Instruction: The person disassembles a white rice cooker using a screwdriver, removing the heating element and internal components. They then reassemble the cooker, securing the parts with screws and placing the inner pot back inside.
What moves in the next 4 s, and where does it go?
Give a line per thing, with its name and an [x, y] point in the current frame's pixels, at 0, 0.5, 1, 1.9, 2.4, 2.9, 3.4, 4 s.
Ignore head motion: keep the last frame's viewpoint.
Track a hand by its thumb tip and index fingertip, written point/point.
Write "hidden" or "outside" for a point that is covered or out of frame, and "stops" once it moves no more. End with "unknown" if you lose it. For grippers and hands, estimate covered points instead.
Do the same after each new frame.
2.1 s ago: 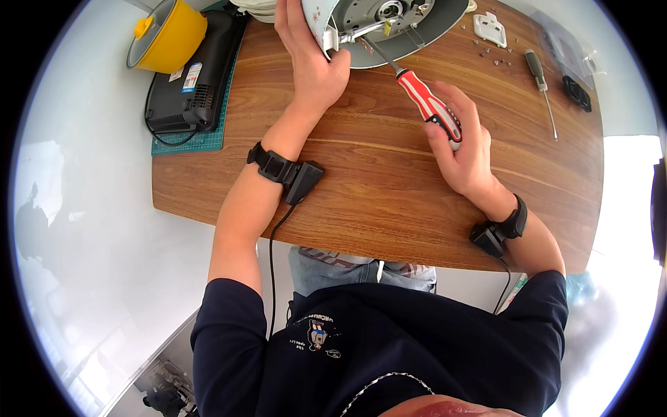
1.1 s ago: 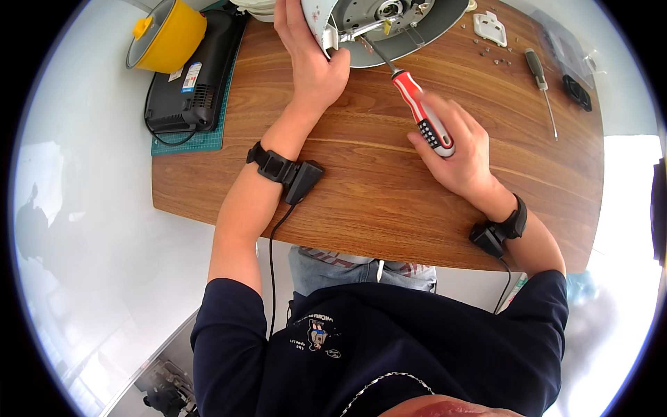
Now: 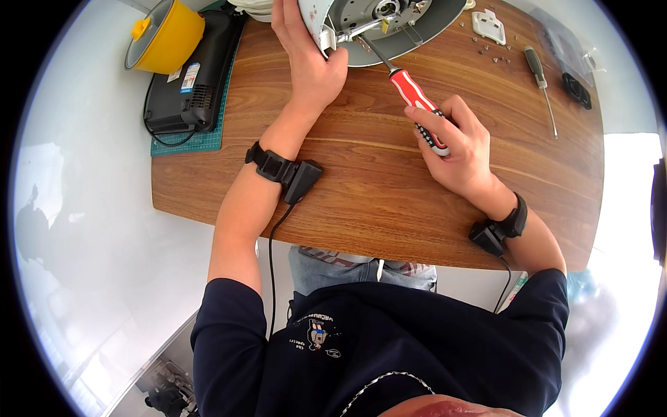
stars-and-stripes screwdriver: [411, 94] [415, 92] [416, 93] [413, 94] [411, 95] [409, 94] [413, 98] [404, 124]
right hand: [418, 133]/[417, 98] [420, 127]/[431, 92] [418, 129]/[430, 90] [410, 139]/[425, 91] [410, 135]/[419, 96] [410, 141]/[408, 106] [426, 135]/[414, 106] [422, 152]/[408, 131]

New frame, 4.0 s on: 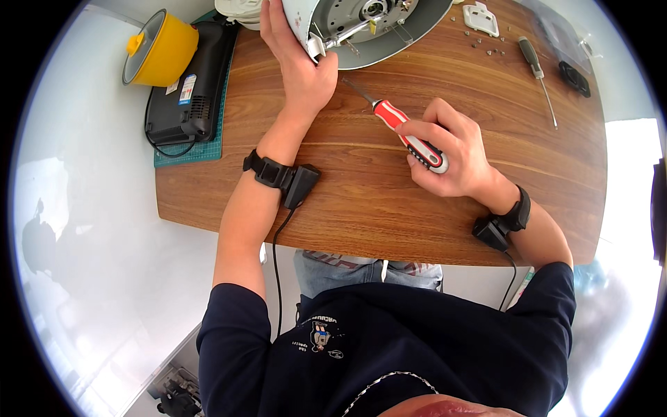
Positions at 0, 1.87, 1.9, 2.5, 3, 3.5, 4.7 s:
white rice cooker body with flower print: [365, 23] [356, 4] [356, 5] [358, 5] [359, 5] [358, 7] [362, 12]
stars-and-stripes screwdriver: [399, 124] [383, 117] stops
small metal screw: hidden hidden hidden hidden hidden [355, 42] [479, 67]
right hand: [419, 151]/[402, 131] [366, 39]/[362, 46] [366, 38]/[362, 44] [359, 36]/[356, 44] [357, 35]/[358, 43] [360, 38]/[360, 43] [489, 65]/[486, 57]

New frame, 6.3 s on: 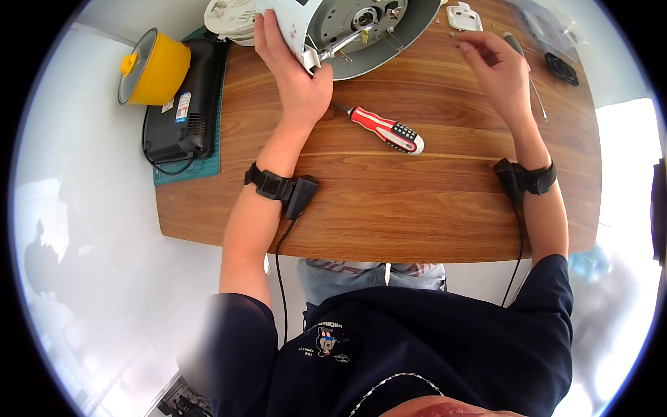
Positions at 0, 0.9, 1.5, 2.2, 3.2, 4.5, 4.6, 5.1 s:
white rice cooker body with flower print: [347, 25] [346, 14] [345, 13] hidden [346, 14] [353, 17] [355, 17] [361, 15]
round metal heating element with switch lever: [345, 41] [340, 60] [349, 49] [382, 47] [379, 51] [378, 53] [381, 53] [392, 48]
right hand: [463, 47]/[460, 39] [348, 83]/[326, 49] [329, 77]/[346, 43] [363, 56]/[371, 44] [381, 40]/[358, 41] [372, 26]/[357, 32] [372, 23]/[358, 31] [380, 19]/[366, 28]

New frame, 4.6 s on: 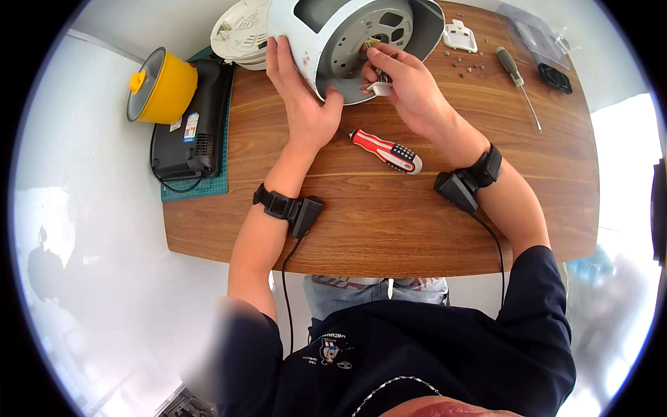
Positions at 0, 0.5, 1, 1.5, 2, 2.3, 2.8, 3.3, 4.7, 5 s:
white rice cooker body with flower print: [354, 42] [360, 41] [361, 41] [363, 36] [367, 36] [376, 34] [402, 46] [400, 60] [372, 60] [375, 55]
round metal heating element with switch lever: [379, 75] [390, 70] [394, 70] [397, 69] [408, 68] [438, 61] [465, 89] hidden [442, 99] [440, 90]
left hand: [327, 87]/[283, 39] [356, 88]/[296, 37] [305, 75]/[278, 42] [267, 28]/[277, 12] [277, 21]/[297, 17] [279, 22]/[300, 16] [305, 50]/[331, 44] [312, 86]/[331, 72] [376, 79]/[384, 45] [372, 75]/[380, 40]
right hand: [370, 48]/[357, 56] [377, 44]/[365, 52] [379, 42]/[369, 51] [383, 42]/[372, 50] [392, 37]/[390, 53] [416, 27]/[414, 45] [450, 37]/[435, 52] [449, 54]/[435, 60] [430, 44]/[402, 79] [434, 41]/[412, 85]

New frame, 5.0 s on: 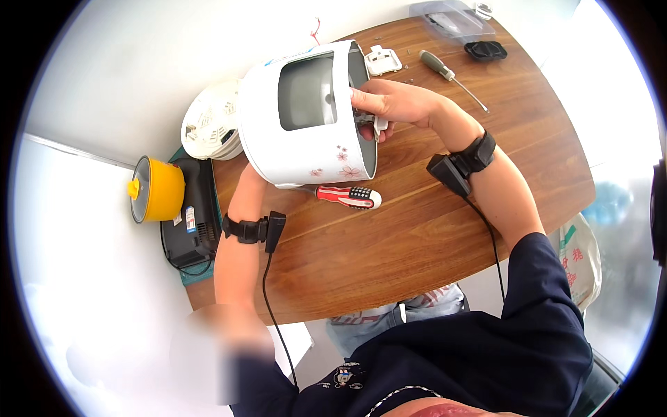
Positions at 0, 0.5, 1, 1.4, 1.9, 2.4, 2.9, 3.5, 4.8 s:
white rice cooker body with flower print: [306, 115] [307, 109] [308, 104] [308, 106] [307, 103] [306, 102] [307, 100] [308, 101] [315, 101]
round metal heating element with switch lever: [373, 120] [364, 102] [355, 96] [352, 98] [352, 95] [351, 95] [350, 93] hidden [237, 211]
left hand: [315, 130]/[311, 96] [311, 127]/[305, 94] [309, 126]/[303, 94] [307, 123]/[301, 92] [306, 117]/[300, 88] [305, 118]/[298, 90] [297, 119]/[291, 93] [283, 126]/[274, 101] [233, 199]/[230, 201]
right hand: [334, 88]/[347, 127] [347, 60]/[358, 97] [343, 65]/[356, 91] [339, 82]/[347, 97] [353, 111]/[349, 94] [352, 116]/[348, 94] [351, 109]/[350, 89] [360, 90]/[360, 81] [338, 67]/[343, 88]

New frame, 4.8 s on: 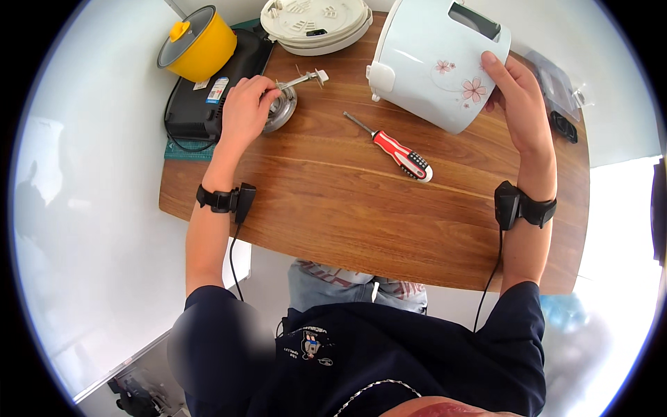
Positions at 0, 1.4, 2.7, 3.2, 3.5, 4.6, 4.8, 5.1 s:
white rice cooker body with flower print: [440, 60] [472, 77] [397, 56] [354, 30] [387, 40] [426, 137] stops
stars-and-stripes screwdriver: [392, 148] [392, 148] [392, 148] [395, 146] [459, 172] [421, 101] stops
left hand: [277, 93]/[272, 92] [389, 64]/[414, 66] [301, 50]/[306, 17] [277, 43]/outside [317, 49]/outside [383, 95]/[412, 52] [389, 81]/[410, 42] [400, 65]/[426, 40]
right hand: [484, 54]/[469, 70] [577, 87]/[550, 59] [510, 55]/[477, 42] [411, 163]/[418, 146] [486, 188]/[487, 166] [427, 86]/[452, 40] [431, 95]/[446, 39] [425, 97]/[435, 45]

